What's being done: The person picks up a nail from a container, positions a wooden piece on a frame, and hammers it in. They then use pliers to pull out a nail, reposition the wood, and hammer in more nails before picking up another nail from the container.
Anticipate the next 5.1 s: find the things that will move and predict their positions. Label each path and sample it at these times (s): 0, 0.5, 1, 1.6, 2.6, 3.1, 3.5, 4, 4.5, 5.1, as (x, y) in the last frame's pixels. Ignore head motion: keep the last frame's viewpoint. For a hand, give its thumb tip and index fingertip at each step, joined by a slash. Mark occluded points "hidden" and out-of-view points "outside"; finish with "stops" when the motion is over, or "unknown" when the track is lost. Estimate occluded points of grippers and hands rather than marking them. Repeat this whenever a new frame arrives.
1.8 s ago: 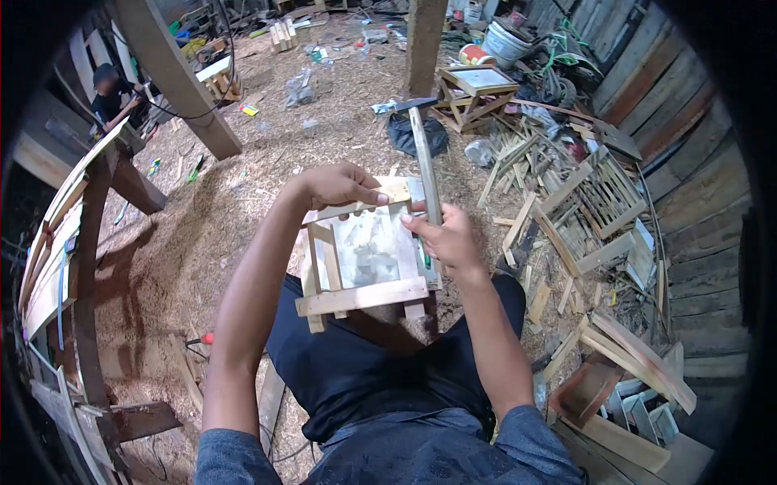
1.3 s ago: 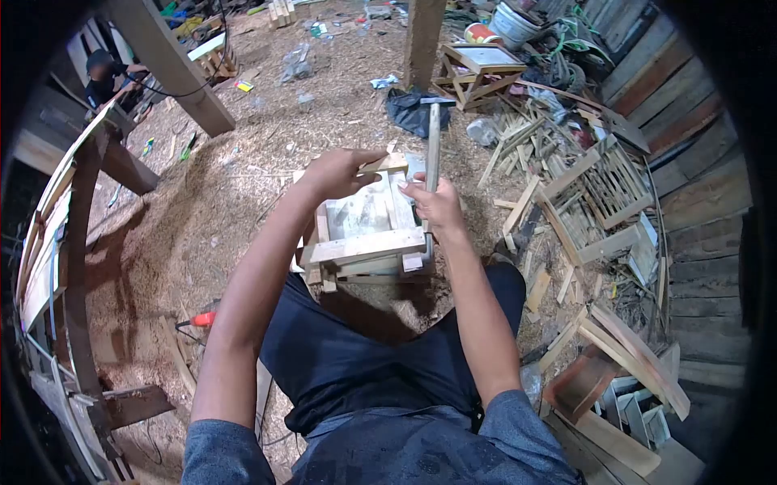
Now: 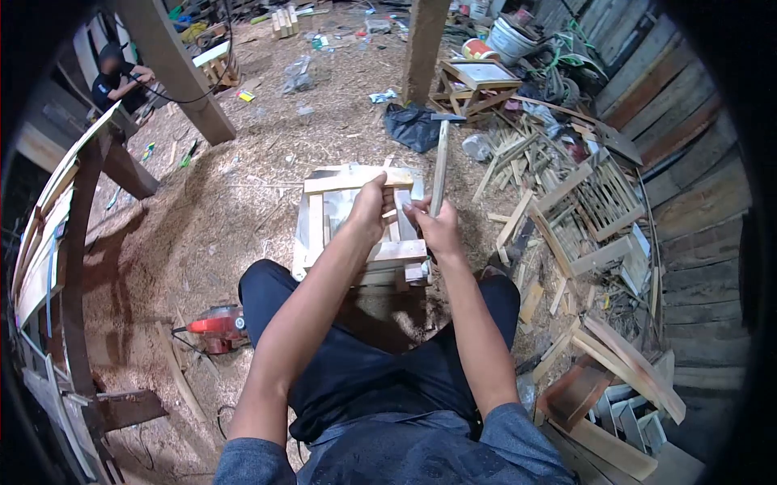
wooden-handled hammer: (441, 164) (433, 145) (432, 150) (435, 153) (559, 219) (510, 267) (497, 261) (504, 261) stops
wooden stool frame: (362, 230) (362, 234) (363, 231) (362, 230) (338, 206) stops
pale wooden slat: (356, 182) (356, 186) (356, 183) (358, 184) (356, 150) stops
left hand: (381, 176)/(403, 184) (381, 179)/(399, 190) (377, 177)/(400, 181) (375, 176)/(397, 184) (518, 229)/(516, 226) (484, 282)/(485, 277) (483, 287)/(486, 279) (484, 280)/(488, 273) (483, 270)/(482, 264) (481, 272)/(483, 266)
right hand: (405, 205)/(419, 206) (410, 182)/(415, 187) (409, 180)/(414, 187) (409, 180)/(413, 189) (540, 249)/(538, 256) (499, 290)/(504, 288) (493, 289)/(499, 287) (490, 290)/(495, 284) (497, 278)/(500, 276) (499, 281)/(504, 280)

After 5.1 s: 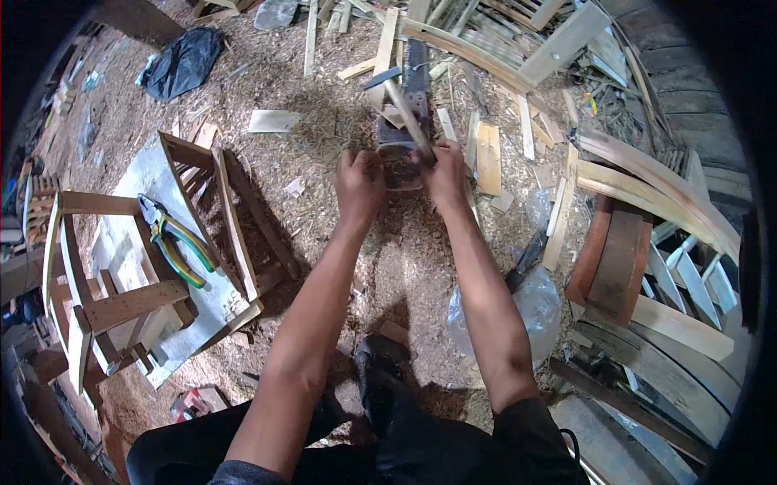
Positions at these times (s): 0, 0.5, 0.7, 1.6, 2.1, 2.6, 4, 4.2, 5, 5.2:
wooden-handled hammer: (407, 115) (396, 134) (397, 133) (401, 122) (401, 126) (457, 84) hidden hidden hidden hidden
small metal nail: hidden hidden hidden hidden hidden (420, 137) hidden (22, 196) (53, 199) (52, 201)
left hand: (376, 165)/(372, 156) (397, 179)/(387, 165) (398, 179)/(388, 165) (395, 181)/(385, 160) (393, 181)/(387, 162) (411, 140)/(415, 131) (21, 218)/(30, 207) (25, 202)/(35, 195) (63, 204)/(77, 213) (61, 209)/(73, 219)
right hand: (417, 158)/(425, 150) (421, 179)/(423, 163) (419, 170)/(423, 161) (414, 161)/(419, 151) (409, 163)/(417, 152) (428, 134)/(431, 132) unknown

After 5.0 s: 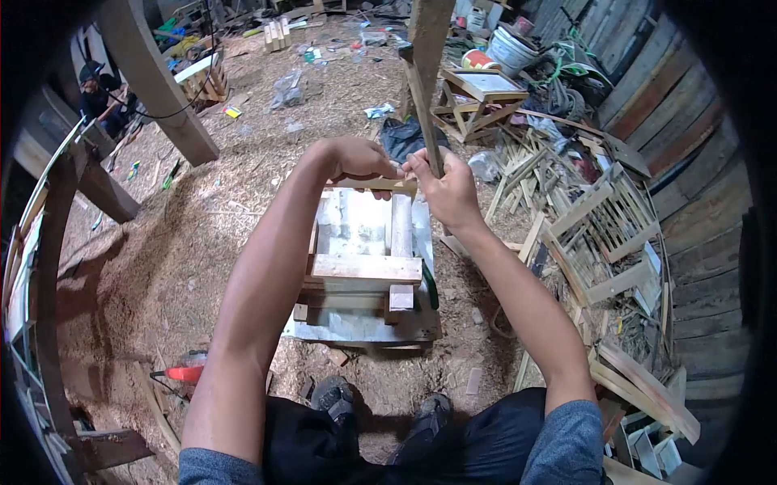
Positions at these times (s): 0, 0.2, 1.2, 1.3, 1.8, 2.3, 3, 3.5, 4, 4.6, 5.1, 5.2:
wooden-handled hammer: (424, 115) (419, 125) (408, 124) (405, 125) (398, 131) (393, 133) (417, 125) (458, 198) (463, 196) (474, 185) (466, 194) (460, 209)
left hand: (402, 180)/(389, 190) (400, 180)/(388, 191) (398, 190)/(398, 182) (399, 189)/(399, 181) (407, 187)/(405, 180) (407, 189)/(411, 178) (410, 190)/(405, 184) stops
right hand: (412, 159)/(413, 165) (410, 166)/(412, 170) (414, 169)/(417, 166) (414, 169)/(417, 165) (419, 175)/(425, 170) (405, 176)/(411, 174) (422, 173)/(427, 163) (496, 253)/(491, 214) (507, 259)/(503, 218) (504, 258)/(506, 213) (496, 267)/(497, 226) (495, 268)/(496, 226)

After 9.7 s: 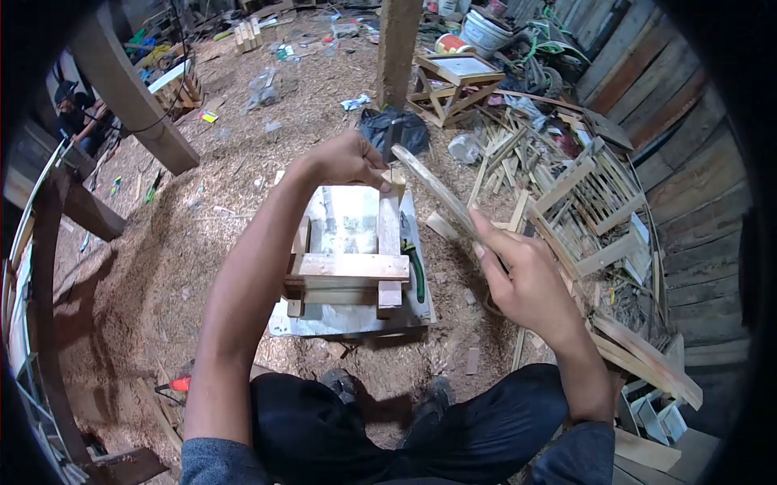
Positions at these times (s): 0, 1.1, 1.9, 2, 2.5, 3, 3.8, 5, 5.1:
wooden-handled hammer: (438, 190) (441, 176) (415, 152) (413, 160) (393, 183) (406, 194) (376, 148) (395, 193) (398, 176)
wooden stool frame: (347, 249) (351, 246) (328, 241) (314, 230) (300, 194) (295, 195) (292, 195) (286, 192) (286, 191)
pale wooden slat: (342, 181) (352, 177) (340, 173) (343, 166) (344, 167) (338, 168) (338, 173) (330, 165) (330, 164)
left hand: (386, 190)/(382, 178) (385, 163)/(386, 164) (390, 225)/(368, 220) (364, 227)/(354, 212) (338, 235)/(326, 183) (346, 227)/(329, 208) (342, 233)/(321, 207) (344, 222)/(326, 187) (345, 221)/(327, 184)
right hand: (486, 249)/(481, 203) (436, 227)/(448, 226) (403, 193)/(402, 183) (397, 202)/(396, 192) (391, 235)/(388, 219) (425, 247)/(420, 238) (388, 226)/(402, 214) (458, 246)/(451, 209) (454, 250)/(448, 213)

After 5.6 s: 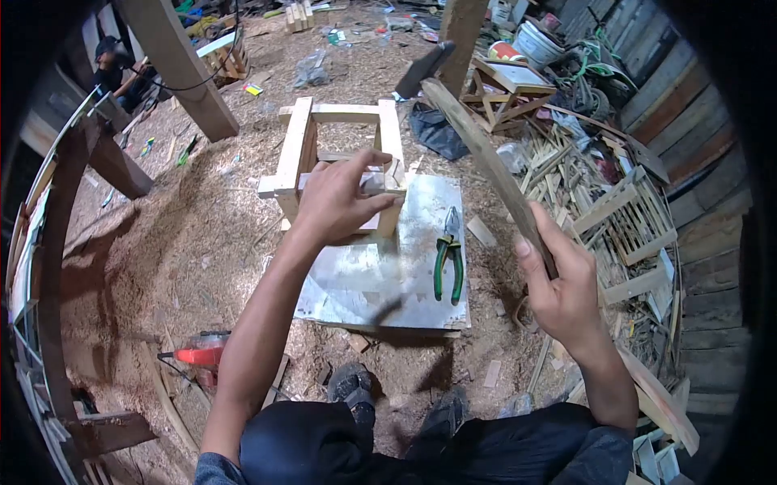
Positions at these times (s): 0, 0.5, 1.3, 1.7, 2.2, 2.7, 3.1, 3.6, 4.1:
wooden-handled hammer: (483, 155) (464, 191) (462, 185) (477, 162) (474, 186) (480, 186) (460, 193) (456, 182) (464, 178)
left hand: (398, 202)/(385, 165) (401, 205)/(389, 170) (401, 202)/(384, 171) (394, 198)/(377, 148) (414, 191)/(382, 119) (412, 136)/(366, 166) stops
right hand: (519, 248)/(519, 210) (504, 251)/(503, 226) (511, 249)/(512, 208) (513, 244)/(515, 208) (503, 250)/(501, 231) (509, 252)/(508, 231) (512, 254)/(509, 224) (514, 247)/(508, 213) (512, 250)/(510, 214)

